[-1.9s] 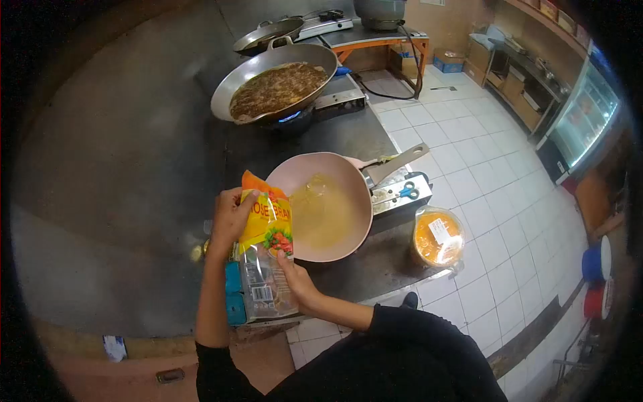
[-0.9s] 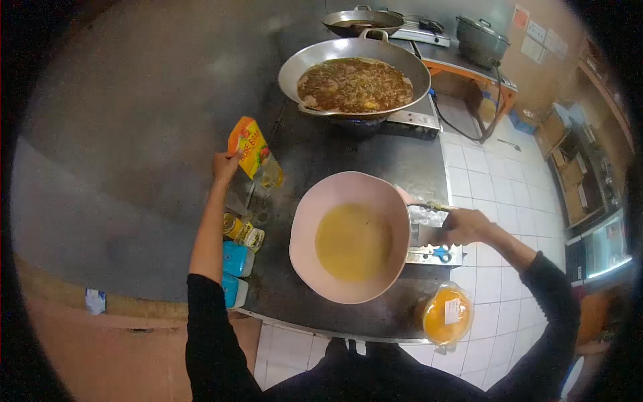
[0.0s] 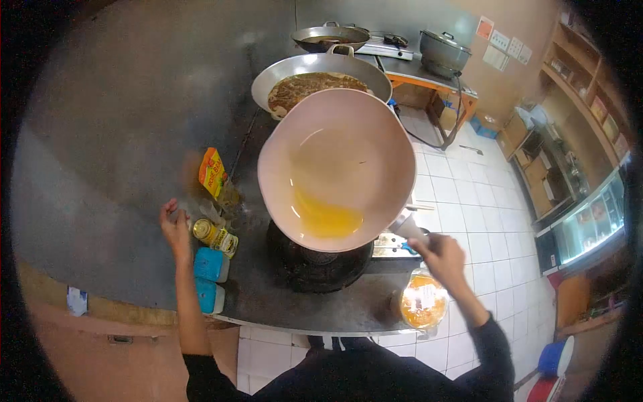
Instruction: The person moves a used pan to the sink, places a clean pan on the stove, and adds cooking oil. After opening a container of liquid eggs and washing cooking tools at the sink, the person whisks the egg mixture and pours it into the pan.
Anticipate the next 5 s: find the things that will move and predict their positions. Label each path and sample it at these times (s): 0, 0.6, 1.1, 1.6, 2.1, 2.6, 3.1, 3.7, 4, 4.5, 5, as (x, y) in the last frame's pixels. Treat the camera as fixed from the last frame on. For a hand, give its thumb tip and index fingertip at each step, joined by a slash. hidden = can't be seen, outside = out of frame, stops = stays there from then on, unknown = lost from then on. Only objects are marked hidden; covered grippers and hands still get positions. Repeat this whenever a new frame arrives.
pink frying pan: (337, 170) (268, 199) (319, 292) (327, 232) stops
clear jug of liquid eggs: (422, 301) (422, 301) (422, 301) (422, 301) (422, 301) (422, 301) (424, 302) (416, 302) (419, 299) (432, 293) (417, 297)
blue-handled scissors: (401, 247) (401, 247) (401, 247) (401, 247) (401, 247) (401, 247) (401, 247) (410, 245) (461, 252) (478, 255) (477, 305)
left hand: (181, 210)/(173, 201) (196, 302)/(188, 292) (221, 342)/(217, 334) (231, 344)/(225, 334) (281, 382)/(285, 372) (408, 301)/(409, 291) (422, 287)/(424, 273) (422, 274)/(420, 269) (435, 272)/(433, 269) (456, 294)/(432, 276) (409, 322)/(399, 317)
right hand: (410, 242)/(428, 256) (358, 260)/(377, 277) (429, 261)/(463, 251) (420, 237)/(431, 231) (398, 233)/(413, 233) (441, 270)/(440, 264) (440, 281)/(436, 275) (426, 250)/(426, 241) (471, 256)/(474, 252) (483, 253)/(486, 251) (488, 303)/(487, 309)

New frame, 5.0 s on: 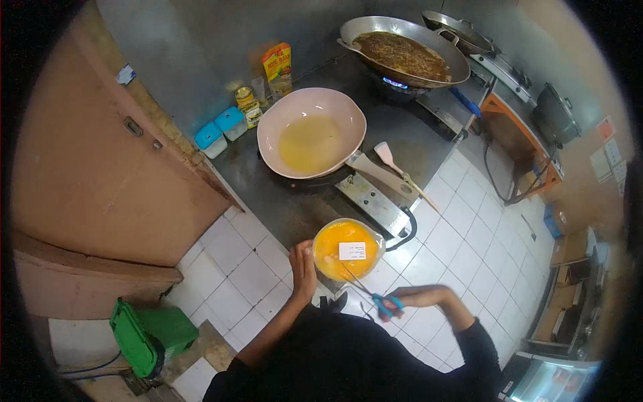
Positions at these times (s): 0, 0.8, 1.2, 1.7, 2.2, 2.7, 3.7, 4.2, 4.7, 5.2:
clear jug of liquid eggs: (346, 251) (345, 250) (346, 244) (346, 250) (344, 251) (340, 253) (337, 256) stops
plastic wrap with white label: (352, 251) (350, 250) (353, 237) (350, 251) (348, 251) (343, 255) (344, 259) (343, 257) (342, 257) (337, 260)
blue-handled scissors: (374, 295) (332, 278) (331, 232) (388, 208) (381, 211) stops
left hand: (308, 250)/(309, 243) (316, 259)/(312, 236) (327, 253)/(315, 239) (313, 244)/(309, 242) (326, 253)/(314, 236) (308, 247)/(304, 245) (297, 245)/(294, 250) (295, 251)/(303, 255) (300, 258)/(296, 257) (290, 249)/(292, 244)
right hand: (386, 305)/(386, 321) (332, 295)/(344, 290) (326, 257)/(348, 257) (397, 217)/(402, 216) (344, 235)/(349, 216) (340, 231)/(346, 230) (352, 236)/(335, 224) (308, 240)/(308, 238) (299, 240)/(302, 243) (303, 234)/(299, 234)

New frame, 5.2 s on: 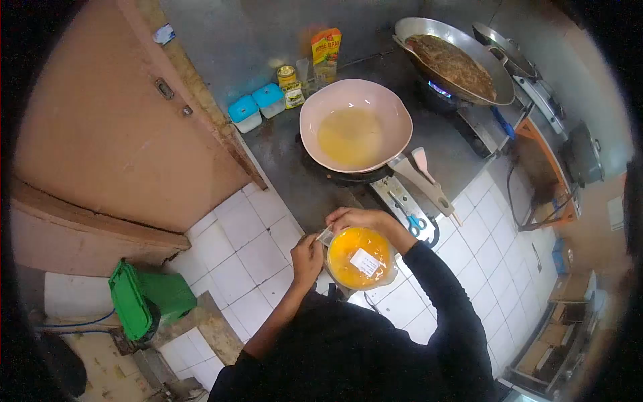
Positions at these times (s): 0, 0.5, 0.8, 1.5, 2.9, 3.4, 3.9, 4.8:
left hand: (318, 242)/(320, 237) (318, 242)/(315, 236) (322, 249)/(309, 237) (359, 294)/(344, 283) (348, 284)/(341, 279) (330, 249)/(322, 238) (337, 232)/(334, 229) (326, 214)/(329, 216)
right hand: (335, 229)/(329, 228) (335, 234)/(335, 232) (356, 228)/(349, 225) (380, 232)/(379, 235) (402, 227)/(395, 244) (376, 223)/(379, 217) (353, 222)/(351, 214) (340, 208)/(338, 208)

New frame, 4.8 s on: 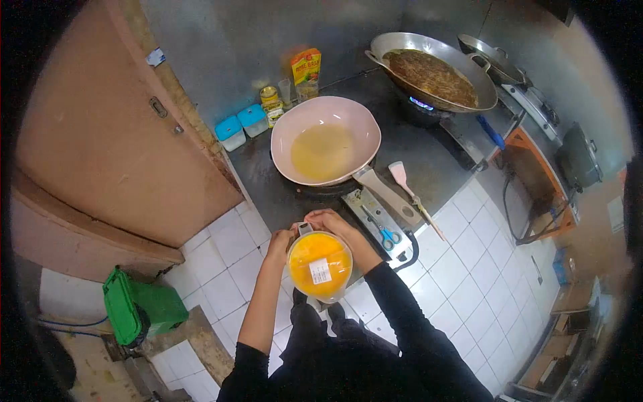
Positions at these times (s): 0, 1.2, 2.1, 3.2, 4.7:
plastic wrap with white label: (320, 270) (319, 269) (323, 268) (324, 286) hidden
left hand: (295, 227)/(299, 229) (302, 232)/(310, 236) (300, 235)/(305, 240) (307, 296)/(298, 295) outside
right hand: (307, 221)/(305, 220) (314, 227)/(312, 231) (321, 230)/(318, 229) (357, 256)/(353, 267) (248, 388)/(234, 385)

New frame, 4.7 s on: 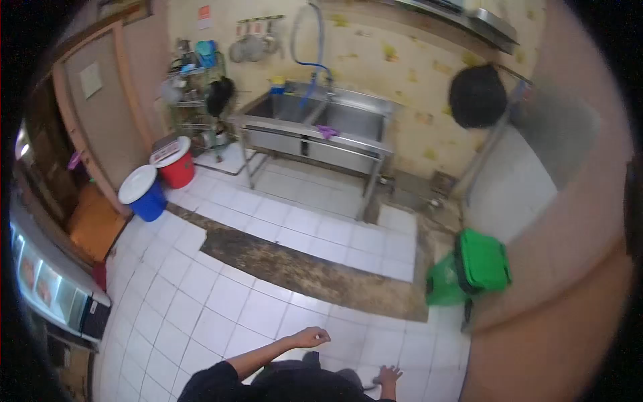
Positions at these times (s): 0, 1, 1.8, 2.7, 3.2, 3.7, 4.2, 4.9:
small black two-handled wok: hidden (288, 129) (288, 129) (293, 136) (292, 139) (290, 138) (286, 119) (278, 104)
left hand: (328, 343)/(328, 342) (239, 157)/(239, 161) (299, 116)/(302, 117) (286, 124)/(286, 124) (284, 126)/(285, 126) (281, 126)/(279, 128) (284, 109)/(283, 112) (275, 94)/(272, 97)
right hand: (374, 378)/(385, 366) (294, 108)/(292, 110) (298, 112)/(298, 114) (292, 105)/(292, 106) (289, 102)/(289, 103) (290, 101)/(290, 102) (292, 98)/(293, 100) (286, 87)/(286, 90)

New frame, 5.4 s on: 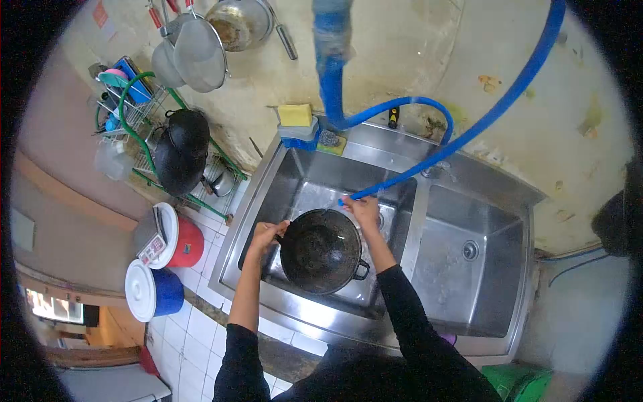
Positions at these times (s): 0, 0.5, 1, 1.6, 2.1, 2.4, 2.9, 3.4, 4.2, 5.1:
small black two-handled wok: (320, 251) (331, 250) (332, 256) (249, 248) (191, 205) (156, 153) (167, 133) (159, 140) (170, 131) hidden
blue water hose: (469, 136) (456, 119) (469, 113) (411, 160) (411, 160) (411, 160) (411, 160) (411, 160) (411, 160) hidden
left hand: (288, 222)/(284, 232) (313, 230)/(312, 234) (330, 224)/(331, 228) (291, 232)/(292, 232) (208, 195)/(225, 200) (162, 161)/(169, 159) (168, 122)/(174, 125) (169, 124)/(167, 127) (170, 121)/(166, 115) (185, 376)/(189, 376)
right hand: (344, 201)/(349, 202) (329, 214)/(328, 216) (321, 225)/(325, 222) (280, 253)/(295, 256) (233, 162)/(237, 169) (175, 112)/(181, 102) (209, 153)/(213, 149) (208, 160)/(211, 158) (204, 161)/(207, 159) (135, 294)/(139, 296)

